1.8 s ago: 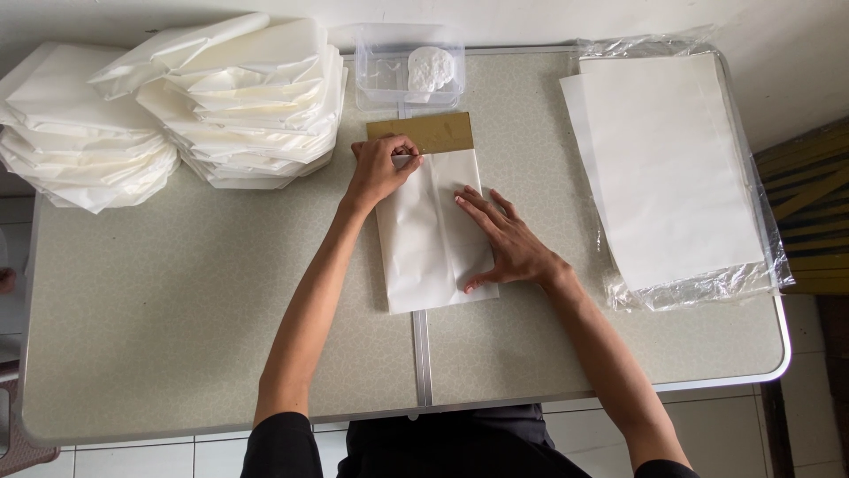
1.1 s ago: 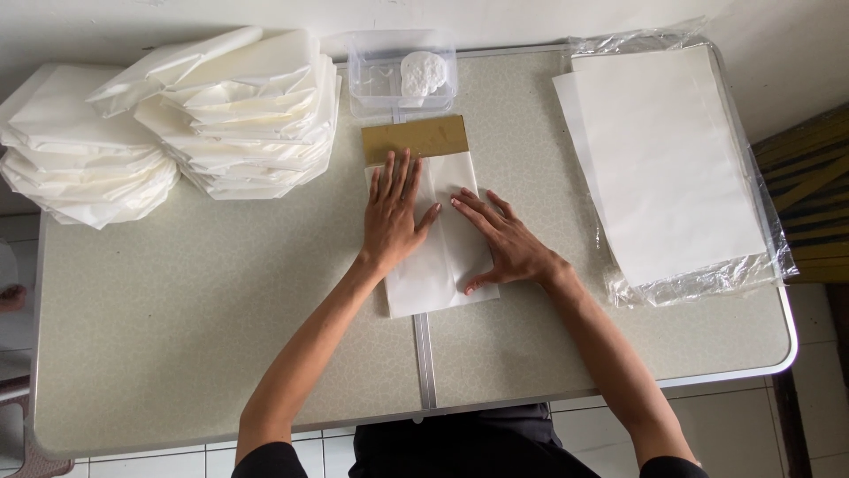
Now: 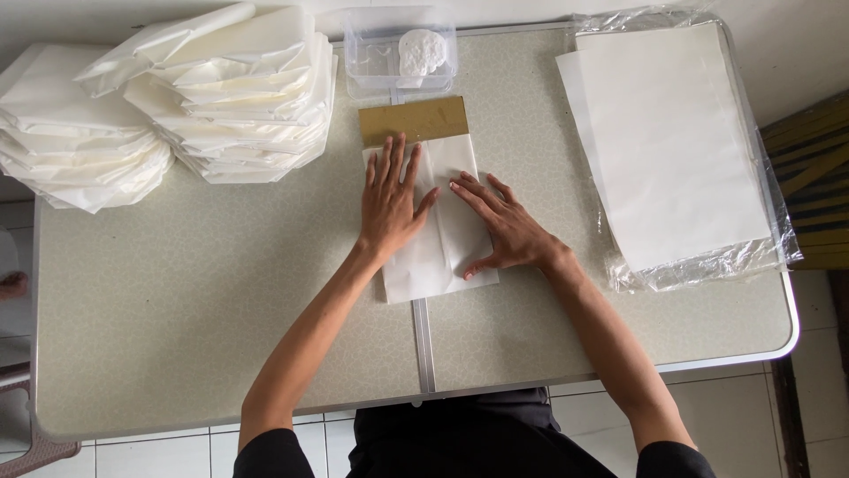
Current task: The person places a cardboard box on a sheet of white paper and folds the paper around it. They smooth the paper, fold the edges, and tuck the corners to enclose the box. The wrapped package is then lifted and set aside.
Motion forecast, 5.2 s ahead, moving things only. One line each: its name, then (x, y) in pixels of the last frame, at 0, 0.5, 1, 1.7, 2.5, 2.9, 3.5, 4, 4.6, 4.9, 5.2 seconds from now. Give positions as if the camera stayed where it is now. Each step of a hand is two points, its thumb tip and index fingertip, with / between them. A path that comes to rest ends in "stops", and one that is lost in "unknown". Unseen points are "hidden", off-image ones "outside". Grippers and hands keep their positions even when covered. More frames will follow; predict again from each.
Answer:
left hand: (439, 191)/(418, 148) (452, 282)/(435, 196) (449, 284)/(435, 196) (452, 282)/(434, 194) (442, 194)/(426, 148) (436, 224)/(430, 188) (436, 241)/(433, 241) (443, 325)/(443, 238) (405, 310)/(436, 248) (416, 302)/(434, 261) (442, 288)/(434, 271)
right hand: (467, 287)/(450, 185) (468, 289)/(450, 183) (469, 290)/(454, 178) (460, 274)/(456, 178) (459, 245)/(459, 178) (460, 232)/(457, 177) (455, 242)/(425, 208) (463, 308)/(430, 224) (458, 307)/(428, 227) stops

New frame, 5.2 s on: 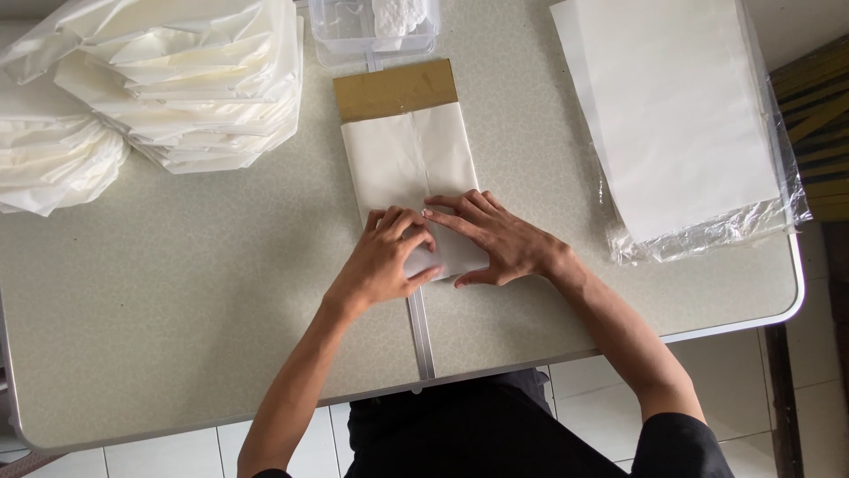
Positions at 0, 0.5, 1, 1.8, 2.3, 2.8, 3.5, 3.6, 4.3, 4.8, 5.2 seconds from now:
left hand: (438, 272)/(428, 254) (442, 280)/(433, 236) (443, 237)/(422, 220) (447, 287)/(422, 225) (440, 294)/(425, 227) (448, 269)/(441, 262) (450, 271)/(438, 270) (455, 280)/(442, 259) (446, 257)/(435, 215) (444, 241)/(446, 243) (453, 249)/(453, 251)
right hand: (452, 292)/(418, 212) (452, 286)/(422, 207) (436, 257)/(412, 208) (478, 267)/(433, 204) (461, 271)/(417, 220) (460, 265)/(423, 205) (470, 260)/(420, 210) (473, 253)/(420, 208) (462, 241)/(452, 159) (468, 248)/(445, 170) (473, 246)/(448, 170)

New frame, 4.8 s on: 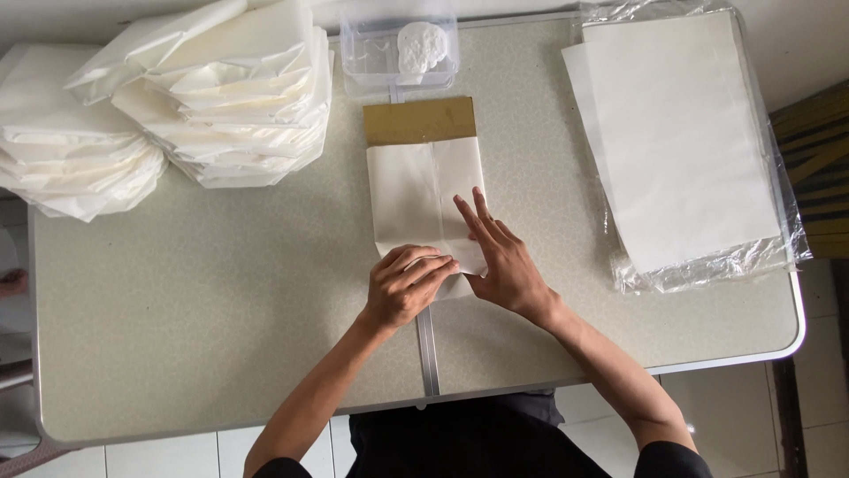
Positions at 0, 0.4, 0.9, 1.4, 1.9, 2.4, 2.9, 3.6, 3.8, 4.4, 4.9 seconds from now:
left hand: (453, 264)/(454, 266) (460, 272)/(460, 274) (449, 291)/(447, 243) (448, 254)/(449, 258) (467, 263)/(473, 245) (469, 245)/(471, 244) (439, 284)/(423, 248) (429, 301)/(401, 255) (421, 274)/(399, 250) (414, 256)/(404, 248) (442, 238)/(437, 217)
right hand: (475, 272)/(456, 199) (480, 270)/(459, 198) (481, 259)/(447, 198) (487, 258)/(451, 206) (476, 265)/(462, 197) (474, 308)/(478, 183) (465, 303)/(460, 199) (488, 265)/(430, 203) (479, 262)/(430, 165) (450, 247)/(462, 151) (445, 244)/(457, 147)

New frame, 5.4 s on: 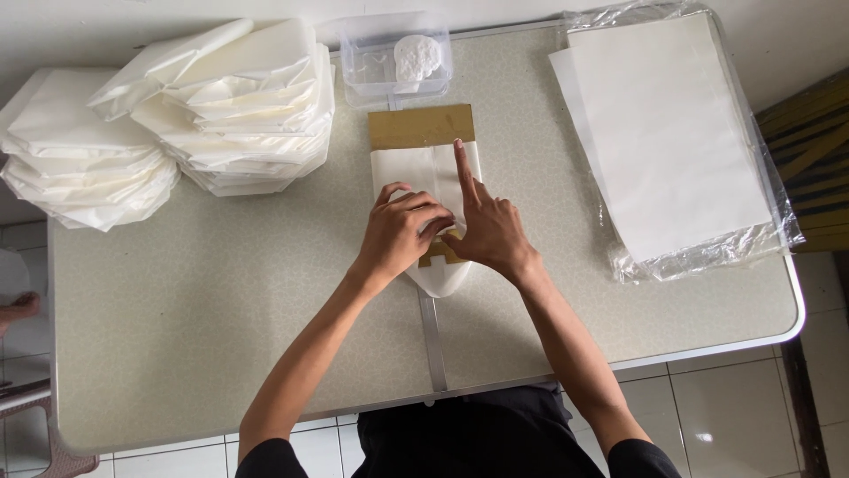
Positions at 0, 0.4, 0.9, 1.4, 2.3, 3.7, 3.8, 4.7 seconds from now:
white paper sheet: (430, 216) (430, 215) (433, 212) (431, 212) (433, 200) stops
left hand: (450, 224)/(450, 218) (445, 208)/(449, 205) (449, 211)/(453, 208) (377, 250)/(410, 201) (428, 222)/(420, 151) (448, 191)/(417, 136) (441, 184)/(417, 139) (436, 191)/(411, 146)
right hand: (443, 242)/(453, 145) (453, 280)/(464, 154) (484, 249)/(492, 159) (483, 243)/(493, 165) (479, 220)/(480, 171) (398, 234)/(421, 151) (386, 238)/(410, 146) (440, 187)/(452, 119)

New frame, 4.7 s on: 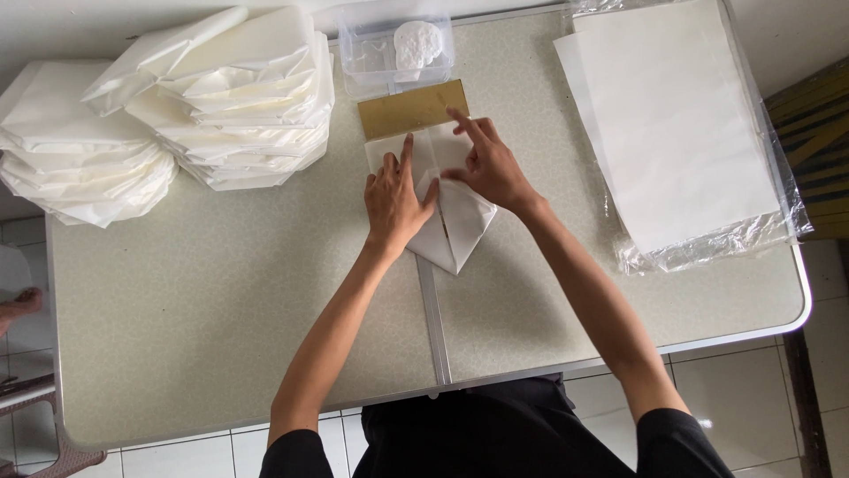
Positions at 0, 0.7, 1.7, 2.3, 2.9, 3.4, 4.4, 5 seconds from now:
left hand: (436, 183)/(409, 138) (446, 190)/(412, 139) (449, 187)/(414, 135) (445, 186)/(413, 134) (445, 188)/(413, 138) (446, 184)/(413, 139) (419, 188)/(423, 184) (423, 212)/(426, 194)
right hand: (439, 179)/(451, 109) (435, 183)/(449, 114) (454, 261)/(466, 197) (456, 265)/(440, 201) (452, 262)/(451, 181) (445, 292)/(439, 198) (453, 214)/(454, 185) (457, 204)/(458, 195)

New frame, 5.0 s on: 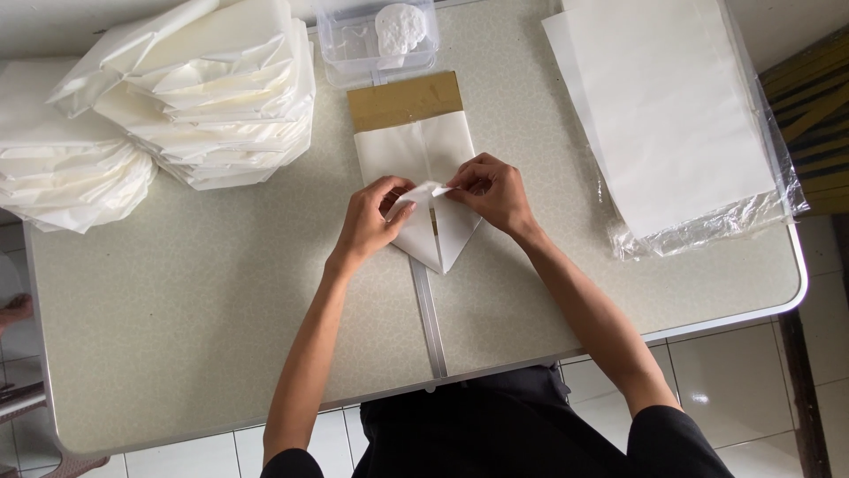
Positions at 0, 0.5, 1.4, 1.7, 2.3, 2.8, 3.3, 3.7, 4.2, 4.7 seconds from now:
flat brown cardboard: (405, 101) (404, 102) (401, 103) (400, 101) (386, 108) (389, 108) (398, 99) (401, 98) (400, 99) (392, 104)
left hand: (414, 205)/(416, 186) (411, 213)/(419, 211) (412, 205)/(418, 190) (425, 213)/(418, 184) (466, 289)/(460, 250) (452, 254)/(449, 255) (436, 222)/(435, 221) (416, 208)/(423, 206) (434, 246)/(422, 236) (431, 241)/(430, 235)
right hand: (449, 195)/(450, 185) (455, 209)/(451, 199) (441, 212)/(440, 174) (437, 208)/(431, 175) (437, 218)/(418, 192) (437, 221)/(424, 187) (440, 212)/(424, 177) (437, 233)/(423, 189) (440, 255)/(436, 245) (436, 234)/(430, 223)

